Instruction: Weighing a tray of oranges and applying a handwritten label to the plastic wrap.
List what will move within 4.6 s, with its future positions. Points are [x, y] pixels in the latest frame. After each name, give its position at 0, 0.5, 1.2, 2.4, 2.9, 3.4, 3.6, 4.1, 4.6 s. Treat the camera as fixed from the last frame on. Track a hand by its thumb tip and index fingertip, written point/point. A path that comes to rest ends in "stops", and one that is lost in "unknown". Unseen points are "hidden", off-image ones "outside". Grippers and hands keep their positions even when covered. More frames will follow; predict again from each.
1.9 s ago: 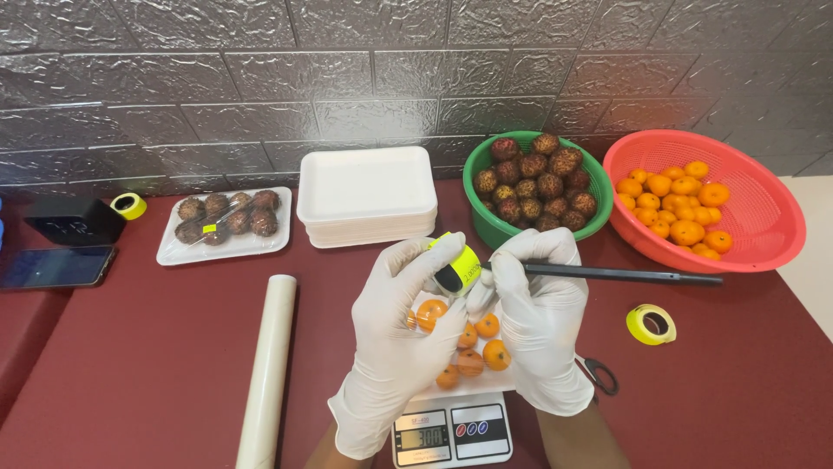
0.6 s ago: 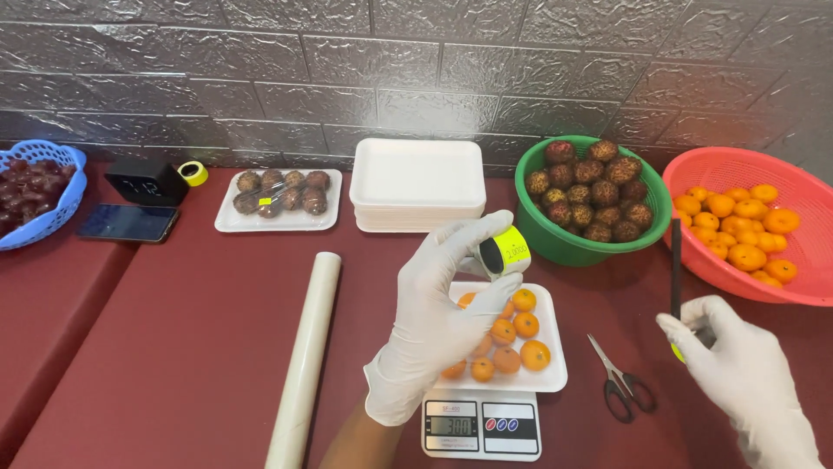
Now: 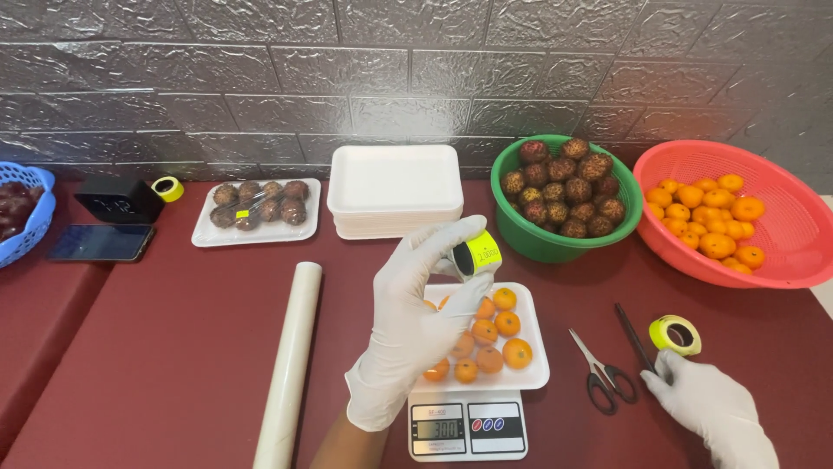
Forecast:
black pen: [636, 344] [626, 341] hidden hidden hidden [623, 356] stops
yellow label roll: [475, 255] [476, 254] [498, 266] [508, 275] [508, 268] [563, 288] [600, 296] [602, 324] [598, 322]
small yellow handwritten label: [485, 255] [486, 256] [510, 277] [519, 267] [540, 285] [748, 320] [802, 339] [821, 342] [814, 344]
left hand: [482, 279]/[478, 226] [479, 278]/[480, 227] [494, 299]/[509, 244] [516, 301]/[514, 244] [510, 300]/[509, 235] [553, 310]/[565, 257] [586, 319]/[612, 271] [573, 340]/[589, 334] [570, 343]/[583, 326]
right hand: [646, 372]/[669, 392] [638, 373]/[660, 389] [535, 302]/[546, 260] [528, 281]/[531, 272] [545, 280]/[556, 279] [754, 300]/[783, 318] [805, 321]/[832, 339] [826, 328]/outside [822, 330]/outside

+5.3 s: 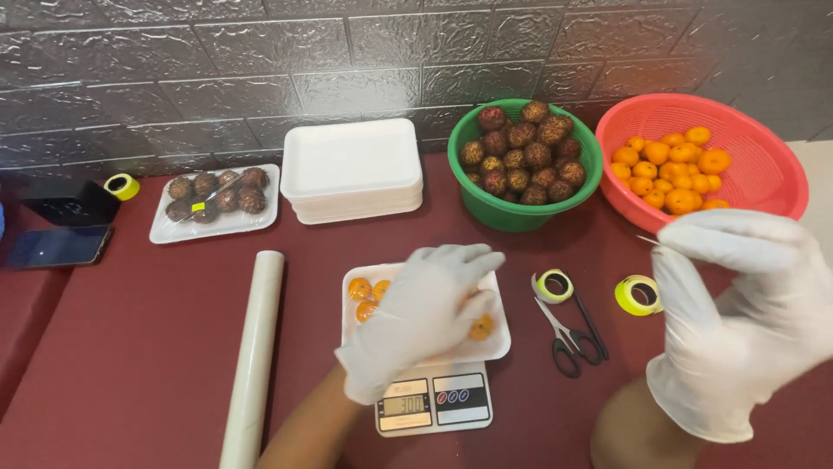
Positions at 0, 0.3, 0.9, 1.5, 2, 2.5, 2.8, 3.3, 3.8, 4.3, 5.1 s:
small yellow handwritten label: [649, 240] [492, 233] [416, 283] [416, 290] stops
left hand: [486, 297]/[501, 265] [383, 274]/[390, 262] [397, 274]/[397, 241] [409, 293]/[405, 254] [409, 291]/[410, 254] [414, 288]/[406, 254] [413, 291]/[407, 254] [413, 294]/[408, 252] [413, 288]/[407, 250] [410, 278]/[404, 246] [286, 318]/[304, 291]
right hand: [662, 241]/[670, 243] [500, 230]/[502, 230] [422, 287]/[422, 282] [421, 293]/[423, 288] [419, 294]/[421, 282] [423, 288]/[437, 263] [422, 289]/[437, 262] [422, 295]/[434, 267] [422, 286]/[435, 262] [423, 279]/[431, 259] [542, 290]/[523, 268]

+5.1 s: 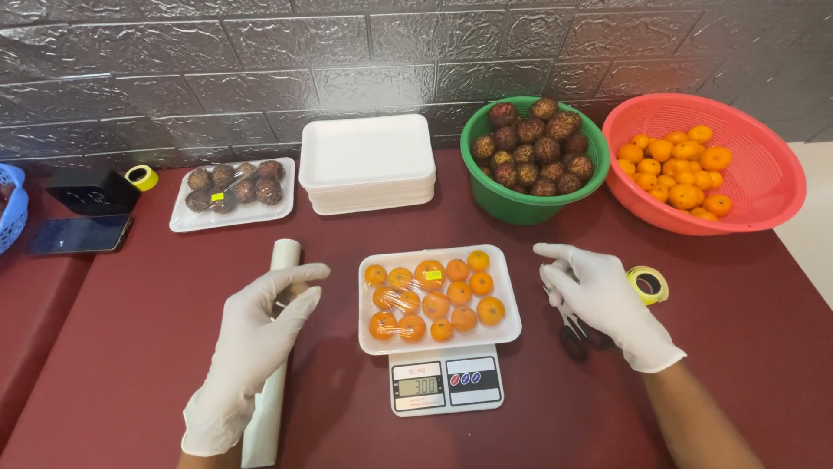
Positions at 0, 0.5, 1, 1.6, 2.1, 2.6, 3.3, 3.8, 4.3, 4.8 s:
small yellow handwritten label: [432, 275] [432, 275] [432, 275] [432, 275] [415, 266] [272, 246] [109, 265] [133, 257] [183, 250] [196, 248]
plastic-wrapped tray of oranges: [437, 298] [437, 298] [437, 298] [439, 299] [417, 290] [270, 276] [107, 292] [131, 281] [179, 274] [192, 272]
roll of plastic wrap: [275, 357] [275, 357] [275, 357] [275, 357] [275, 357] [275, 357] [275, 357] [275, 357] [299, 359] [302, 360]
left hand: [312, 295]/[328, 272] [351, 309]/[345, 284] [358, 311]/[355, 298] [361, 309]/[363, 302] [339, 293]/[342, 291] [175, 284]/[186, 280] outside/[17, 301] [34, 284]/[48, 286] [93, 268]/[108, 274] [119, 266]/[135, 274]
right hand: [554, 273]/[534, 254] [526, 300]/[519, 278] [516, 303]/[509, 279] [512, 304]/[507, 280] [496, 293]/[493, 267] [365, 268]/[364, 244] [208, 275]/[208, 262] [220, 272]/[222, 255] [263, 270]/[273, 249] [270, 266]/[284, 251]

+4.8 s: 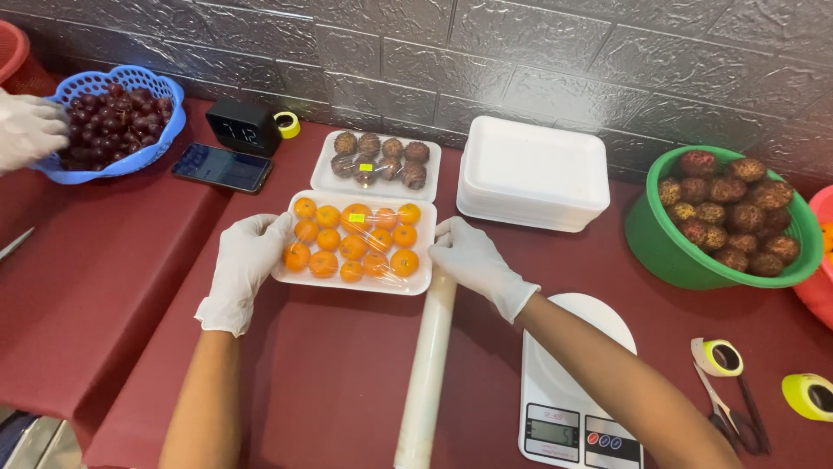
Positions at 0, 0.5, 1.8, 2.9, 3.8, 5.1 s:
roll of plastic wrap: [429, 360] [434, 359] [439, 361] [447, 346] stops
left hand: [292, 219]/[295, 227] [294, 213]/[297, 222] [294, 213]/[293, 222] [301, 211]/[298, 222] [305, 212]/[301, 223] [373, 192]/[361, 172]
right hand: [432, 258]/[436, 243] [435, 255]/[440, 236] [423, 257]/[429, 244] [421, 250]/[430, 241] [417, 247]/[428, 248] [503, 246]/[490, 223]

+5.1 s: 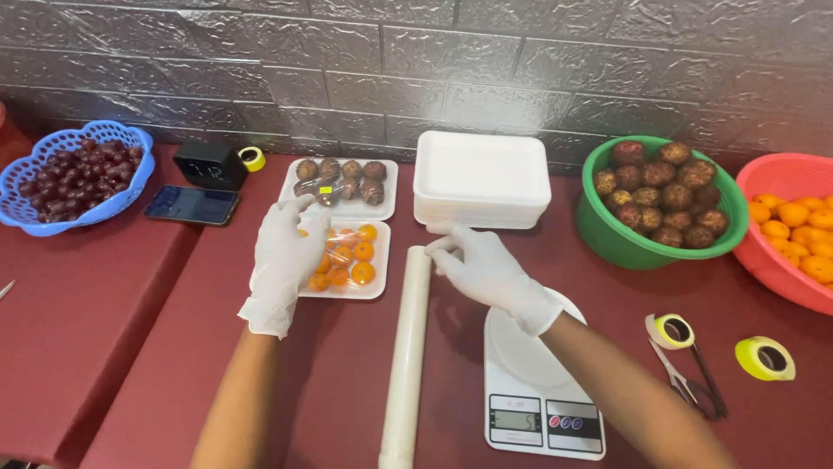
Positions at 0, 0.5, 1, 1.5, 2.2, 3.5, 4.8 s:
empty white foam tray: [482, 168] [482, 168] [482, 168] [492, 173] [515, 183] [559, 344] [563, 349]
left hand: [322, 220]/[312, 202] [395, 204]/[394, 193] [436, 205]/[414, 183] [440, 196]/[418, 184] [431, 203]/[428, 188] [472, 366]/[476, 359] [472, 348]/[464, 328]
right hand: [441, 257]/[432, 236] [565, 237]/[551, 216] [561, 212]/[569, 185] [551, 210]/[563, 184] [590, 241]/[600, 201] [651, 421]/[647, 361] [664, 443]/[678, 379]

